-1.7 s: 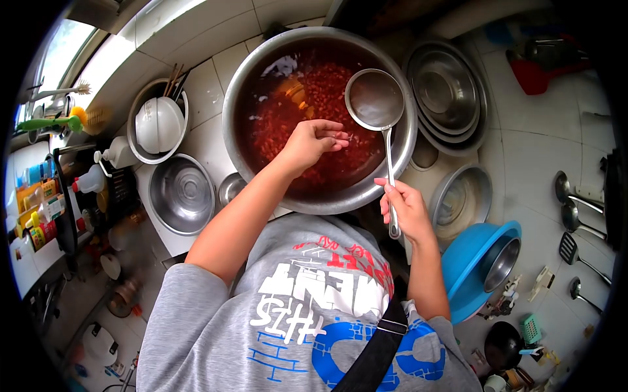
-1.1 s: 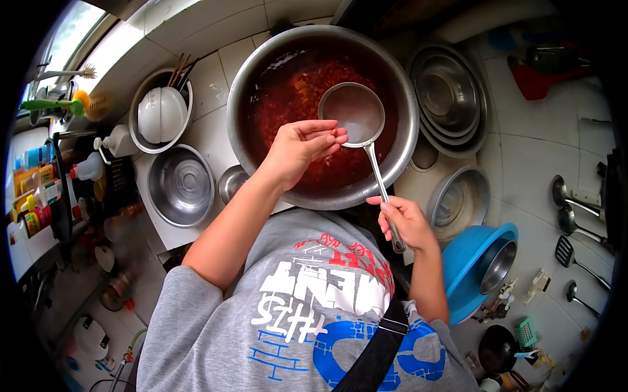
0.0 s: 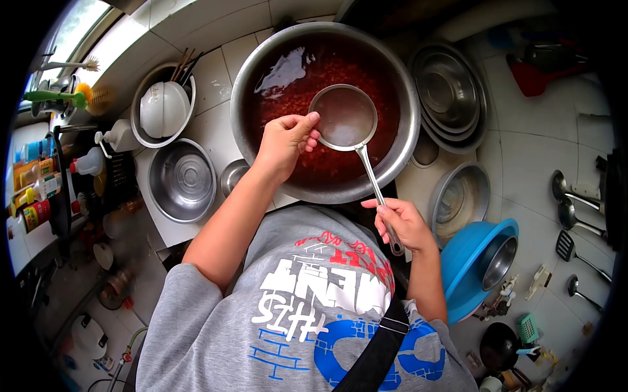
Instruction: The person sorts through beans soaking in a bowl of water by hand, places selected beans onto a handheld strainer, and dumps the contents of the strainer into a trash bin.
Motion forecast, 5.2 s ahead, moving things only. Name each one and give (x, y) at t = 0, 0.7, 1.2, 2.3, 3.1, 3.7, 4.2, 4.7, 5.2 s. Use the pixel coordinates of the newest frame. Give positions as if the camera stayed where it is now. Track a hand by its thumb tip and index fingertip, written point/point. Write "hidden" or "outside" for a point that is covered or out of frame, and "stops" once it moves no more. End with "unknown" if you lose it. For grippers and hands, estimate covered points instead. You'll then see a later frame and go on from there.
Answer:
metal mesh strainer with long handle: (345, 122) (363, 118) (385, 139) (403, 386) (419, 385) (438, 369) (432, 369) stops
left hand: (314, 112)/(315, 123) (298, 113)/(308, 111) (334, 139)/(344, 132) (422, 370)/(421, 368) (438, 352)/(439, 349) (435, 361)/(435, 355) (396, 361)/(393, 355) (388, 362)/(385, 358) (371, 364)/(371, 359)
right hand: (379, 207)/(364, 206) (388, 203)/(373, 201) (393, 231)/(378, 224) outside/(368, 391) outside/(400, 388) (419, 384)/(417, 380) stops

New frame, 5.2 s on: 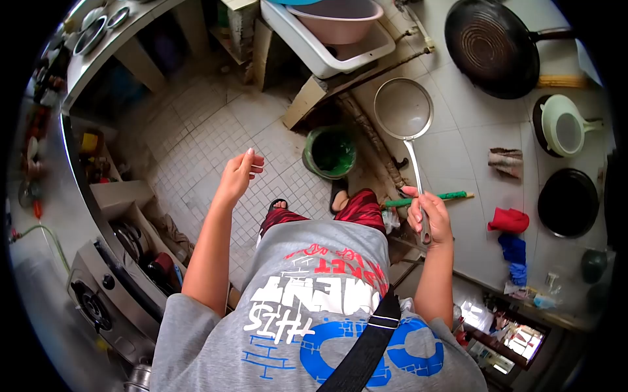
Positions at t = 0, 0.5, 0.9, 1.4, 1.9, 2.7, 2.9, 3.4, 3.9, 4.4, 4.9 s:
metal mesh strainer with long handle: (404, 115) (379, 76) (340, 38) outside outside outside outside outside outside outside outside
left hand: (251, 149)/(262, 161) (228, 155)/(241, 166) (207, 146)/(222, 155) (161, 96)/(175, 105) (127, 67)/(131, 71) (100, 34)/(103, 37) (104, 31)/(107, 34) (123, 6)/(125, 10) outside outside outside
right hand: (422, 195)/(404, 188) (419, 172)/(396, 166) (401, 127)/(374, 128) (288, 23)/(271, 37) outside/(198, 4) outside outside outside outside outside outside

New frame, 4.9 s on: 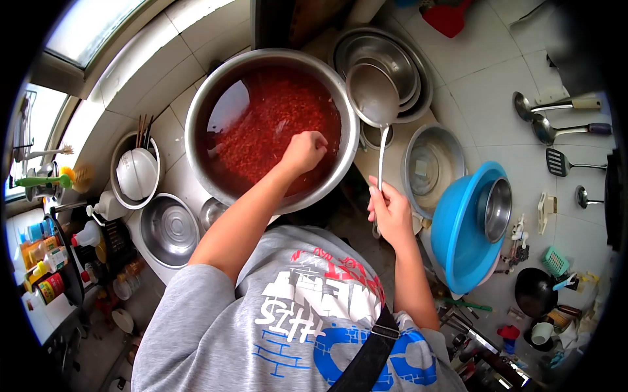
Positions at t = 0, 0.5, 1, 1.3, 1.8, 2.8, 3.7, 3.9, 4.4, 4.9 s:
metal mesh strainer with long handle: (375, 100) (308, 116) (314, 111) (300, 121) (311, 111) (377, 151) (393, 186) (380, 197) (379, 231) (362, 217)
left hand: (322, 149)/(323, 143) (283, 144)/(281, 140) (280, 156)/(278, 150) (280, 160)/(278, 155) (277, 163)/(275, 158) (335, 195)/(336, 186) (328, 188)/(333, 181) (313, 192)/(317, 185) (297, 246)/(302, 242) (271, 298)/(277, 295)
right hand: (371, 190)/(368, 180) (327, 172)/(317, 180) (330, 164)/(320, 171) (329, 169)/(317, 176) (327, 161)/(317, 168) (388, 239)/(380, 238) (395, 262)/(391, 260) (386, 260)/(382, 261) (370, 272)/(369, 272) (364, 268)/(364, 269)

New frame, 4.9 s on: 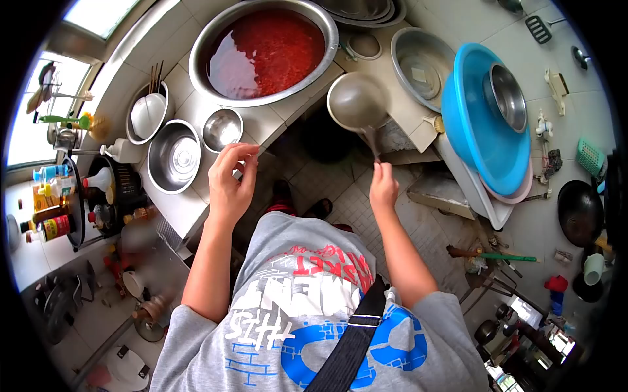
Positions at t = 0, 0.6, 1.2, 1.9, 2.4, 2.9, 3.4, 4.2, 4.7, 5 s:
metal mesh strainer with long handle: (359, 106) (335, 68) (286, 25) (260, 57) (248, 70) (321, 65) (376, 96) (380, 84) (399, 69) (404, 65)
left hand: (252, 158)/(257, 150) (224, 121)/(225, 114) (207, 96)/(208, 91) (204, 89)/(205, 84) (205, 83)/(206, 79) (223, 72)/(225, 67) (265, 55)/(269, 51) (364, 72)/(361, 67) (355, 80)/(354, 77) (343, 97)/(347, 93)
right hand: (376, 165)/(377, 170) (359, 143)/(345, 157) (306, 72)/(307, 81) (306, 82)/(311, 92) (303, 85)/(305, 98) (367, 103)/(363, 121) (393, 154)/(384, 168) (410, 146)/(403, 163) (425, 139)/(414, 154) (427, 136)/(415, 151)

